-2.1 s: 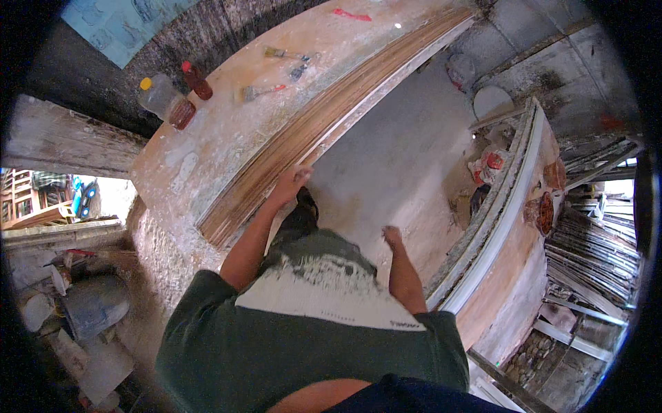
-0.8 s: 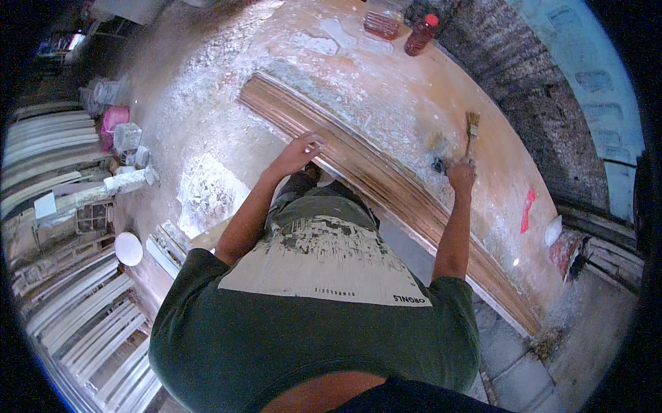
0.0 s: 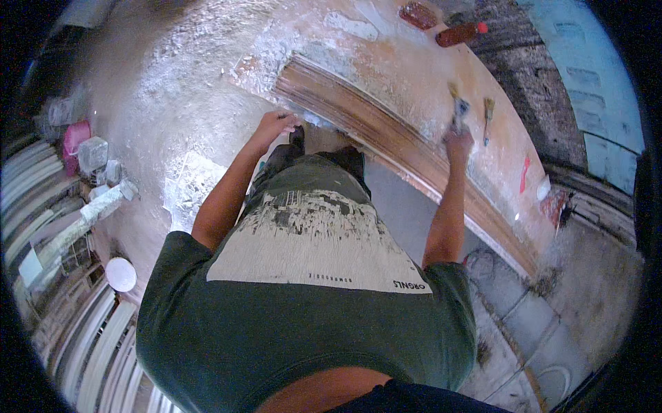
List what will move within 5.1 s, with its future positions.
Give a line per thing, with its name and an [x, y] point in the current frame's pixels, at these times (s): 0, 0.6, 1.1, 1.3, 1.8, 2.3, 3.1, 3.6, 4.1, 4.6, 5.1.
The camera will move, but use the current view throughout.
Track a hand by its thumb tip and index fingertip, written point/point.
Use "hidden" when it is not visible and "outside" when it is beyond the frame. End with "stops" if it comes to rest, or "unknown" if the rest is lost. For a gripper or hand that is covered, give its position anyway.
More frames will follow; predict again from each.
wide paintbrush with red-tipped handle: [456, 101] [296, 60] [296, 60] [389, 111] [287, 81] [464, 211] [447, 153] [505, 212] [504, 242] [520, 245] [511, 264]
plaster-crusted metal scraper: [459, 114] [242, 87] [250, 79] [246, 77] [239, 81] [274, 70] [423, 127] [468, 168] [495, 189] [518, 201] [526, 218]
left hand: [296, 118]/[297, 120] [256, 90]/[262, 84] [260, 85]/[266, 79] [259, 84]/[265, 77] [244, 86]/[250, 79] [268, 73]/[279, 68] [386, 113]/[388, 112] [438, 148]/[439, 140] [472, 168]/[471, 164] [499, 182]/[498, 175] [506, 199]/[507, 191]
right hand: [448, 127]/[453, 128] [316, 79]/[324, 74] [294, 70]/[309, 70] [392, 115]/[396, 116] [291, 95]/[292, 90] [458, 203]/[460, 201] [433, 150]/[433, 147] [491, 205]/[488, 205] [493, 233]/[492, 231] [510, 235]/[508, 238] [503, 253]/[504, 249]

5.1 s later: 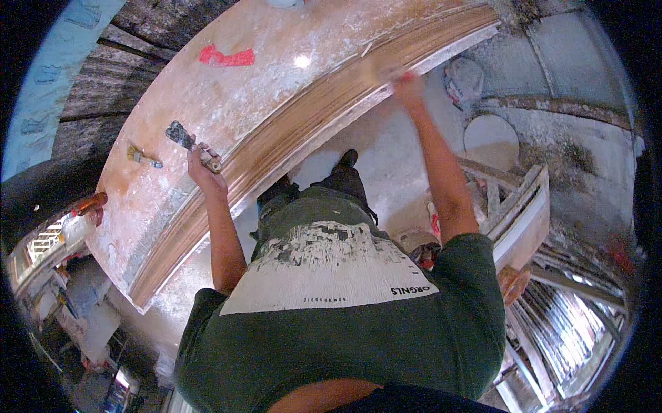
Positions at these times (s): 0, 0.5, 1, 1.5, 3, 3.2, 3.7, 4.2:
wide paintbrush with red-tipped handle: [388, 74] [377, 33] [384, 56] [389, 25] [399, 58] [452, 22] [461, 13] outside
plaster-crusted metal scraper: [192, 146] [265, 108] [273, 50] [296, 37] [348, 131] [347, 126] [365, 39] [382, 38]
left hand: [195, 161]/[192, 151] [275, 114]/[273, 109] [281, 51]/[276, 47] [304, 38]/[296, 35] [357, 129]/[348, 129] [355, 126]/[344, 123] [373, 41]/[367, 40] [397, 45]/[387, 49]
right hand: [371, 79]/[366, 76] [362, 39]/[368, 41] [383, 80]/[376, 80] [382, 38]/[386, 38] [381, 73]/[375, 71] [445, 22]/[443, 22] [457, 22]/[453, 19] outside

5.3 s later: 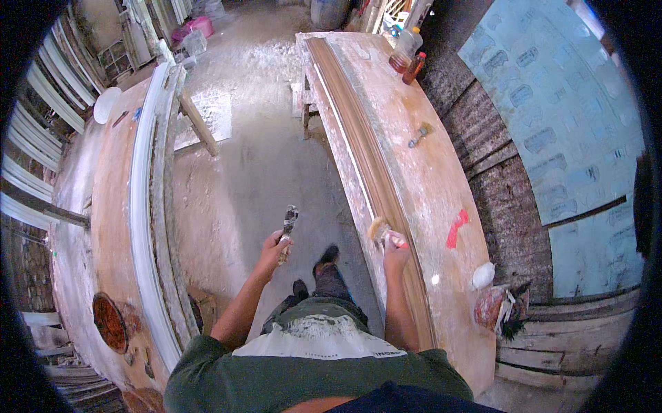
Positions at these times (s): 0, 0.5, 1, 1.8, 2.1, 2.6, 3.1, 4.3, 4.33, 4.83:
wide paintbrush with red-tipped handle: [386, 234] [352, 138] [321, 65] [361, 69] [386, 90] [395, 96] stops
plaster-crusted metal scraper: [287, 229] [278, 144] [276, 77] [298, 42] [312, 45] [345, 58] [380, 83] [159, 166] [159, 170] [198, 249]
left hand: [291, 239]/[293, 237] [281, 148]/[282, 148] [277, 78]/[278, 80] [295, 44]/[298, 46] [310, 46]/[313, 50] [334, 50]/[340, 54] [296, 50]/[298, 55] [160, 160]/[162, 158] [159, 167]/[161, 165] [189, 239]/[191, 242]
right hand: [390, 236]/[391, 233] [357, 133]/[358, 136] [326, 61]/[327, 65] [364, 68]/[365, 69] [391, 89]/[388, 86] [345, 62]/[341, 66] [375, 83]/[374, 86] [165, 144]/[158, 152] [163, 147]/[156, 156] [162, 208]/[160, 218]

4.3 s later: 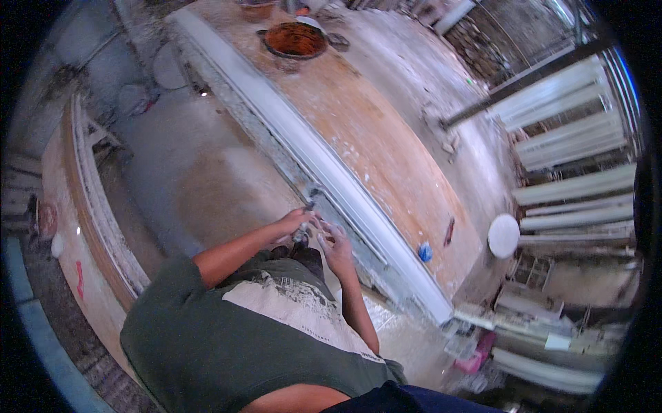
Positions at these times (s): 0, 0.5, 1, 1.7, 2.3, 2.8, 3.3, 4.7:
paintbrush with blue-and-white handle: [133, 357] [133, 357] [133, 357] [133, 357] [104, 326] [185, 84] [289, 40] [278, 52]
plaster-crusted metal scraper: [309, 210] [216, 166] [136, 210] [137, 353] [107, 336] [159, 111] [233, 56] [226, 52]
left hand: [315, 213]/[322, 217] [226, 169]/[230, 167] [140, 202]/[147, 208] [134, 347]/[141, 348] [108, 315]/[111, 316] [171, 120]/[165, 119] [241, 66]/[234, 66] [232, 64]/[226, 61]
right hand: [320, 235]/[323, 222] [286, 177]/[284, 166] [190, 152]/[182, 147] [130, 210]/[128, 208] [139, 226]/[138, 220] [177, 99]/[176, 103] [295, 58]/[300, 51] [276, 67]/[278, 68]

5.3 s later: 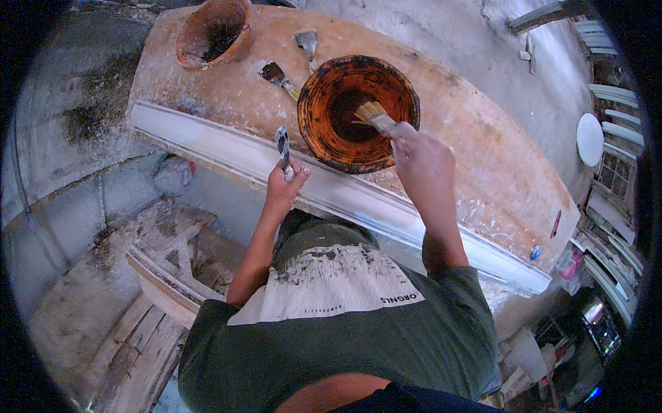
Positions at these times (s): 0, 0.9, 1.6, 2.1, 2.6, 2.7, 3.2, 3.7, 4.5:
paintbrush with blue-and-white handle: [381, 122] [376, 127] [369, 131] [376, 115] [206, 290] [192, 306] [265, 392] [324, 408] [402, 398]
plaster-crusted metal scraper: [284, 154] [288, 155] [290, 168] [261, 203] [355, 297] [363, 303] hidden hidden [420, 355]
left hand: [308, 171]/[298, 172] [307, 173]/[301, 172] [308, 184]/[301, 183] [281, 213]/[278, 209] [334, 297]/[332, 296] [370, 296]/[370, 296] [399, 247]/[403, 243] [388, 259]/[391, 255] [414, 358]/[413, 354]
right hand: [401, 142]/[397, 133] [392, 151]/[391, 139] [392, 144]/[389, 130] [394, 115]/[393, 97] [215, 237]/[203, 223] [213, 281]/[201, 270] [267, 382]/[268, 377] [325, 403]/[325, 401] [393, 399]/[390, 395]

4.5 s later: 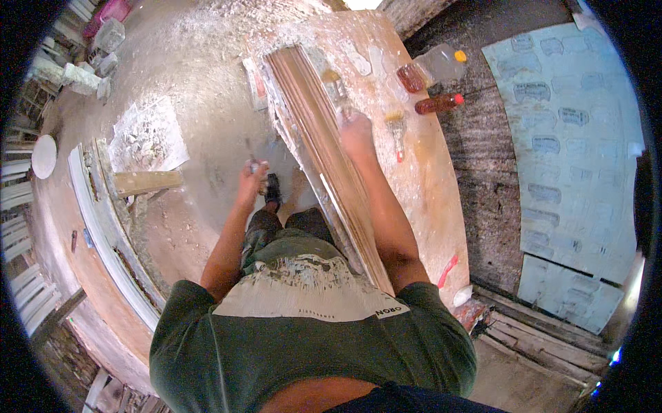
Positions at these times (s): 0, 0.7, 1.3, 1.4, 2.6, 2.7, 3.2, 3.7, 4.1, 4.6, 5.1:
paintbrush with blue-and-white handle: [338, 96] [382, 218] [464, 300] [414, 310] [456, 372] [427, 368] [450, 369] [434, 377] [439, 361] [452, 342] [410, 307]
plaster-crusted metal scraper: [252, 160] [319, 248] [330, 311] [336, 318] [387, 360] [390, 359] [398, 359] [401, 360] [395, 363] [370, 352] [336, 337]
left hand: [263, 167]/[263, 169] [329, 256]/[328, 254] [338, 313]/[338, 308] [341, 324]/[340, 320] [390, 362]/[389, 358] [393, 361]/[392, 357] [399, 362]/[399, 358] [402, 364]/[400, 360] [398, 366]/[397, 362] [373, 358]/[372, 352] [342, 344]/[339, 340]
right hand: [356, 114]/[353, 124] [392, 217]/[390, 222] [433, 305]/[429, 301] [422, 315]/[423, 314] [444, 370]/[443, 368] [431, 369]/[432, 367] [444, 377]/[444, 375] [436, 380]/[437, 380] [439, 368]/[440, 367] [433, 346]/[431, 343] [414, 311]/[414, 311]

